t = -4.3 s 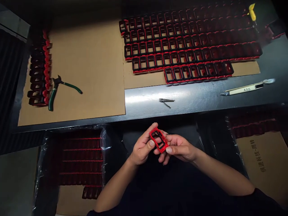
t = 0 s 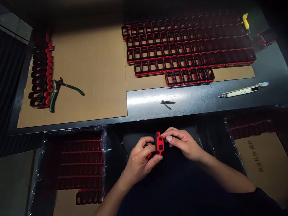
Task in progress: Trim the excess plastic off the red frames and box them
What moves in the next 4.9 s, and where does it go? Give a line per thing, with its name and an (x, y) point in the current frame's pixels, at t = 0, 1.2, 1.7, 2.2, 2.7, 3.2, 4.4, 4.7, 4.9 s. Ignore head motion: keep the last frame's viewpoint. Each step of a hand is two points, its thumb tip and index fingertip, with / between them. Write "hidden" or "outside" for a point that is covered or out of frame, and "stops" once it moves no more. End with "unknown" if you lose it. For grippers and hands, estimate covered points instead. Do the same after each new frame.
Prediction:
red and black plastic frame: (159, 144) (159, 143) (159, 142) (159, 145) (163, 145) (164, 145) (164, 148) (166, 145) (165, 145)
red and black plastic frame: (149, 154) (148, 149) (148, 150) (149, 153) (152, 155) (155, 156) (153, 155) (155, 149) (157, 150)
left hand: (161, 155)/(159, 151) (162, 151)/(160, 143) (165, 155)/(160, 143) (162, 154)/(159, 147) (160, 152)/(159, 151) (160, 153)/(162, 153) (168, 160)/(152, 137) (169, 156)/(156, 128) (167, 154)/(164, 131)
right hand: (166, 137)/(159, 138) (164, 150)/(159, 152) (163, 150)/(158, 151) (167, 144)/(161, 144) (168, 139)/(162, 140) (165, 149)/(164, 146) (170, 144)/(162, 140) (168, 141)/(167, 141) (162, 145)/(165, 142)

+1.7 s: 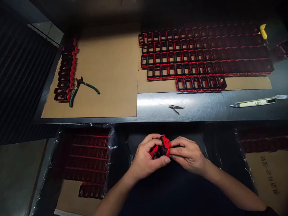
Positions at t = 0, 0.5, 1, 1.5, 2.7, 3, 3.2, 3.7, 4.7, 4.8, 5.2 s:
red and black plastic frame: (165, 145) (165, 148) (169, 148) (170, 149) (171, 151) (172, 149) (171, 149) (168, 148) (171, 151) stops
red and black plastic frame: (154, 151) (155, 155) (157, 157) (160, 159) (160, 157) (161, 152) (162, 153) (159, 150) (160, 155) stops
small metal nail clipper: (176, 108) (176, 108) (176, 108) (176, 108) (176, 108) (176, 108) (176, 108) (176, 108) (184, 155) stops
left hand: (171, 159)/(166, 146) (167, 157)/(166, 150) (166, 156)/(165, 154) (165, 156)/(167, 157) (173, 165)/(161, 139) (175, 161)/(165, 131) (172, 159)/(171, 135) (173, 161)/(165, 133) (174, 164)/(169, 136) (174, 164)/(169, 136) (175, 168)/(167, 136)
right hand: (169, 154)/(164, 154) (173, 148)/(168, 148) (175, 143)/(169, 143) (171, 153)/(171, 149) (176, 148)/(168, 143) (174, 145)/(173, 145) (169, 148)/(171, 146) (178, 113)/(181, 107) (180, 163)/(178, 163) stops

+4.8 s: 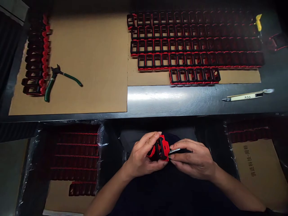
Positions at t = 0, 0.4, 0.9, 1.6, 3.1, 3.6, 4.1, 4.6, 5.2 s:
red and black plastic frame: (164, 148) (163, 147) (163, 148) (162, 149) (158, 155) (159, 157) (160, 158) stops
red and black plastic frame: (153, 151) (151, 152) (152, 152) (151, 152) (149, 162) (150, 164) (150, 165) stops
small metal nail clipper: (177, 151) (176, 150) (176, 151) (175, 155) (169, 103) stops
left hand: (167, 159)/(162, 132) (167, 163)/(159, 133) (166, 160)/(159, 133) (167, 164)/(158, 132) (161, 161)/(156, 149) (162, 164)/(157, 151) (162, 163)/(160, 152) (163, 168)/(159, 152) (163, 168)/(159, 153)
right hand: (173, 158)/(170, 159) (173, 159)/(170, 159) (173, 160)/(169, 158) (174, 162)/(170, 161) (160, 153)/(156, 157) (163, 155)/(157, 158) (163, 155)/(160, 161) (166, 158)/(163, 165) (166, 159)/(164, 166)

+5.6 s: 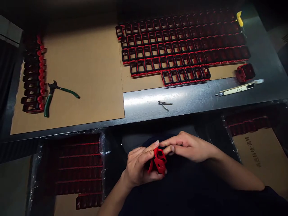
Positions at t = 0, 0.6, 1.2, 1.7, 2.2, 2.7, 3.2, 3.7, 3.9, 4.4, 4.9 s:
red and black plastic frame: (160, 161) (157, 155) (160, 152) (161, 148) (161, 146) (154, 147) (120, 170) (85, 193) (72, 202) stops
red and black plastic frame: (150, 166) (146, 160) (147, 157) (148, 154) (149, 153) (133, 166) (120, 164) (110, 163) (106, 163) (167, 140) (162, 147)
left hand: (167, 171)/(157, 151) (164, 172)/(150, 141) (164, 167)/(151, 140) (163, 163)/(150, 135) (164, 160)/(151, 133) (149, 168)/(131, 144) unknown
right hand: (168, 151)/(160, 155) (164, 140)/(163, 148) (160, 157)/(156, 152) (162, 155)/(157, 144) (163, 152)/(156, 148) (151, 155)/(145, 151) (148, 146)/(148, 142) (148, 146)/(148, 143) (145, 155)/(139, 144) (160, 137)/(160, 137) (167, 138)/(162, 140)

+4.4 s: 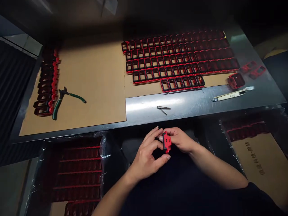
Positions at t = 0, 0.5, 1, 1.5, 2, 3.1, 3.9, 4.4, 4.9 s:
red and black plastic frame: (166, 142) (161, 149) (161, 151) (160, 146) (159, 148) (160, 148) (159, 147) (160, 151) (160, 148)
left hand: (167, 155)/(164, 153) (158, 157)/(157, 161) (157, 158)/(157, 162) (152, 152)/(152, 145) (162, 157)/(156, 142) (158, 155)/(156, 136) (156, 153)/(151, 132) (160, 161)/(148, 133) (158, 156)/(147, 134)
right hand: (159, 139)/(160, 140) (165, 140)/(161, 142) (164, 153)/(160, 151) (161, 151)/(158, 150) (161, 152)/(156, 157) (163, 145)/(155, 142) (158, 156)/(157, 144) (163, 150)/(158, 147) (162, 150)/(156, 143)

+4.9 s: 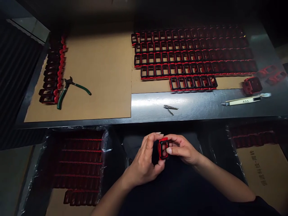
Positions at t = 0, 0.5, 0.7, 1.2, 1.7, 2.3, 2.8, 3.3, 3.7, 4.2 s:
red and black plastic frame: (164, 148) (160, 146) (160, 146) (157, 140) (160, 156) (161, 154) (161, 154) (160, 154) (160, 154) (146, 154)
small metal nail clipper: (170, 108) (170, 108) (170, 108) (170, 108) (171, 130) (174, 157) (174, 158) (173, 158) (172, 160) (171, 119)
left hand: (161, 156)/(154, 133) (162, 152)/(151, 127) (159, 153)/(150, 127) (159, 152)/(154, 131) (162, 166)/(155, 141) (164, 169)/(156, 140) (164, 169)/(156, 140) (164, 169)/(157, 140) (164, 171)/(155, 139) (154, 171)/(142, 143)
right hand: (167, 151)/(160, 143) (161, 146)/(156, 138) (162, 141)/(156, 140) (162, 149)/(154, 151) (173, 133)/(170, 126) (169, 166)/(169, 164) (168, 167)/(169, 165) (169, 168)/(167, 164) (170, 168)/(166, 166) (170, 124)/(172, 119)

